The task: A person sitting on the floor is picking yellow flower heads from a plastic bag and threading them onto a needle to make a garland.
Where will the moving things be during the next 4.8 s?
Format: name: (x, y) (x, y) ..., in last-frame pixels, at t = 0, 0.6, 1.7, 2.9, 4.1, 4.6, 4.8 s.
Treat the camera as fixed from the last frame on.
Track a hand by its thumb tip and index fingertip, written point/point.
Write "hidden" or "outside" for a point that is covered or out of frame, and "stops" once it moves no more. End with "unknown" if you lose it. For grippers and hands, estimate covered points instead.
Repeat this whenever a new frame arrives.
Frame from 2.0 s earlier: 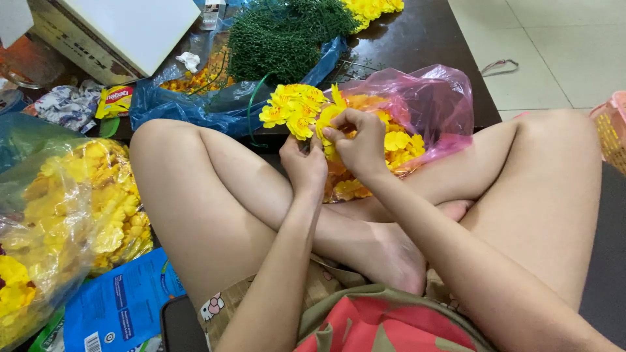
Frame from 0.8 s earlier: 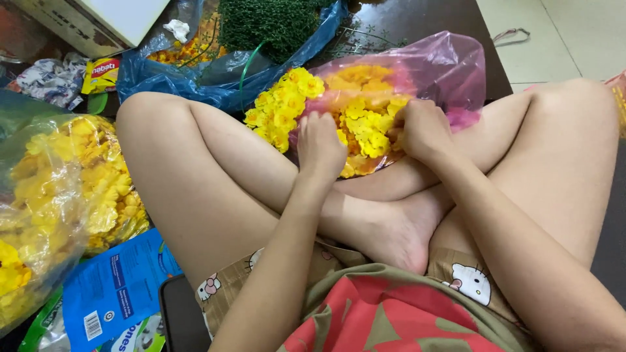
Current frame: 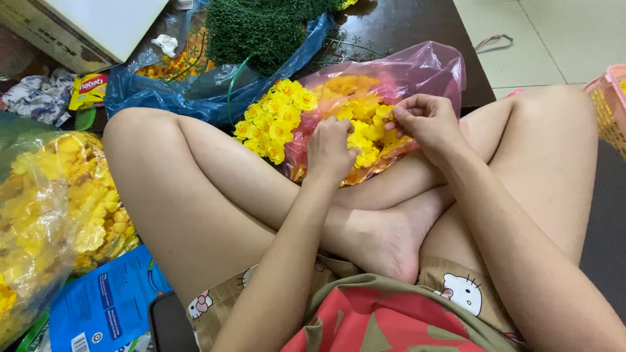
yellow flower head: (390, 119) (373, 122) (358, 129) (364, 123) (393, 101) (402, 99) (408, 98)
left hand: (355, 151)/(351, 135) (347, 121)/(344, 120) (353, 115)/(343, 113) (359, 116)/(359, 123) (353, 133)/(352, 126) (340, 137)/(337, 130) (375, 122)/(375, 108)
right hand: (395, 108)/(395, 110) (373, 125)/(376, 114) (356, 133)/(360, 127) (364, 123)/(371, 122) (396, 93)/(400, 93) (402, 91)/(406, 92) (416, 86)/(417, 91)

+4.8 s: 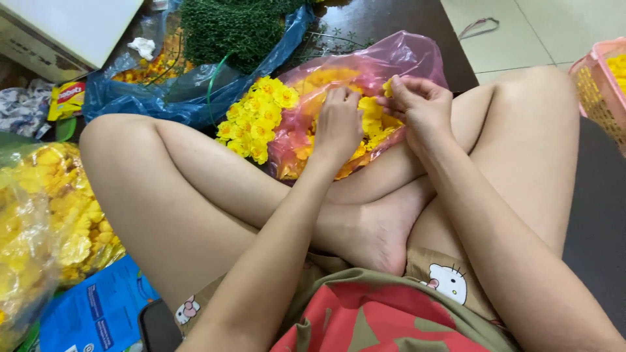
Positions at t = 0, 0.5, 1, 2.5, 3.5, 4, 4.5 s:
yellow flower head: (388, 89) (384, 95) (373, 102) (368, 93) (375, 100) (365, 104) (360, 109)
left hand: (358, 115)/(357, 101) (340, 99)/(339, 98) (329, 111)/(334, 117) (346, 123)/(340, 133) (337, 112)/(338, 126) (339, 111)/(326, 115) (342, 107)/(344, 113)
right hand: (395, 76)/(397, 82) (395, 81)/(393, 84) (378, 86)/(376, 94) (371, 87)/(374, 78) (373, 96)/(378, 89) (372, 104)/(372, 99) (366, 105)/(365, 102)

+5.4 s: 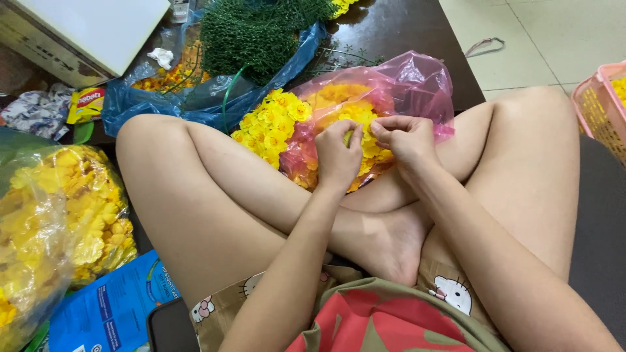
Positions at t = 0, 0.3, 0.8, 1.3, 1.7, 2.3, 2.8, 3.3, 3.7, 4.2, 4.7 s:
yellow flower head: (369, 128) (368, 130) (370, 131) (383, 117) (386, 110) (378, 111) (359, 120) (357, 121) (359, 124) (360, 130) (363, 138)
left hand: (359, 125)/(362, 132) (355, 128)/(360, 134) (366, 129)/(369, 138) (347, 135)/(349, 117) (352, 127)/(334, 116) (356, 142)/(349, 119) (349, 126)/(344, 119) (349, 114)/(352, 115) (354, 119)/(358, 126) (351, 126)/(353, 125) (355, 131)/(360, 134)
right hand: (372, 126)/(375, 122) (372, 127)/(377, 123) (376, 127)/(379, 122) (388, 113)/(396, 110) (378, 113)/(391, 102) (377, 113)/(384, 102) (365, 126)/(372, 114) (361, 130)/(360, 127) (359, 134)/(364, 131) (367, 137)/(370, 138) (366, 145)/(371, 143)

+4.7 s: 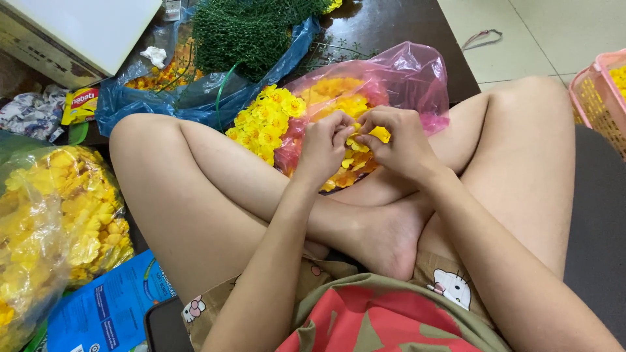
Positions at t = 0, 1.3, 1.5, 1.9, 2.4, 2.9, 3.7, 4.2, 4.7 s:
yellow artificial flower branch: (264, 122) (271, 114) (272, 113) (283, 44) (392, 93) (394, 97) (356, 131) (361, 122) (368, 123)
yellow flower head: (358, 133) (367, 117) (368, 118) (353, 92) hidden hidden (348, 124) (337, 140) (344, 143)
left hand: (350, 126)/(355, 129) (289, 134)/(271, 125) (282, 133)/(271, 122) (302, 62)/(301, 79) (298, 84)/(290, 84) (352, 124)/(348, 136) (336, 134)/(330, 133) (332, 139)/(331, 129) (335, 145)/(342, 137)
right hand: (361, 140)/(366, 138) (365, 117)/(368, 111) (365, 117)/(366, 112) (372, 86)/(356, 88) (414, 70)/(408, 47) (398, 79)/(397, 64) (344, 147)/(346, 124) (340, 142)/(346, 136) (349, 144)/(351, 140)

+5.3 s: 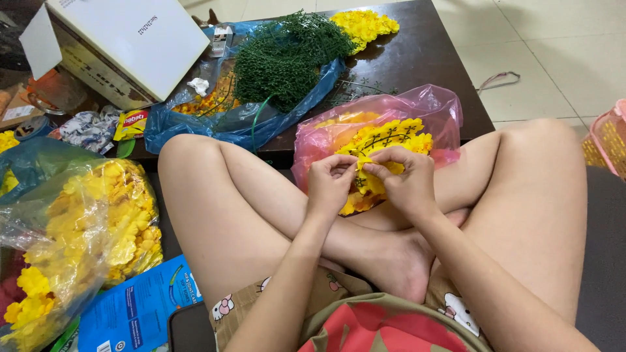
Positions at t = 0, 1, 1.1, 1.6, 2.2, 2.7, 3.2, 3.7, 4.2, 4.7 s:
yellow artificial flower branch: (385, 152) (370, 147) (359, 133) (515, 158) (524, 192) stops
left hand: (356, 167)/(357, 162) (380, 197)/(373, 157) (384, 195)/(376, 160) (339, 174)/(349, 169) (371, 202)/(374, 203) (316, 182)/(311, 184) (347, 187)/(350, 183) (358, 184)/(346, 168) (360, 175)/(349, 166) (363, 179)/(352, 164)
right hand: (367, 167)/(369, 164) (366, 141)/(372, 140) (346, 151)/(352, 149) (359, 164)/(354, 160) (382, 182)/(374, 176) (383, 196)/(386, 182) (387, 182)/(383, 185) (388, 163)/(394, 165) (377, 160)/(373, 155) (366, 169)/(367, 169)

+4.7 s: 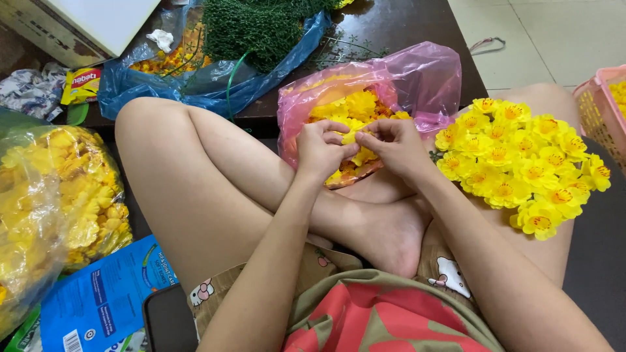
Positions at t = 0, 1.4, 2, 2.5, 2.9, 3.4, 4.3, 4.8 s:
yellow flower head: (353, 135) (344, 118) (351, 127) (354, 127) (358, 127) (365, 130) (396, 113) (360, 124)
left hand: (354, 148)/(342, 131) (332, 114)/(331, 117) (339, 121)/(335, 116) (345, 123)/(345, 119) (350, 124)/(354, 123) (355, 126)/(361, 125) (374, 144)/(377, 143) (352, 113)/(352, 111)
right hand: (359, 137)/(359, 137) (373, 119)/(382, 117) (360, 132)/(363, 119) (356, 136)/(361, 128) (359, 134)/(365, 129) (356, 138)/(363, 118) (388, 113)/(399, 101) (361, 133)/(364, 120)

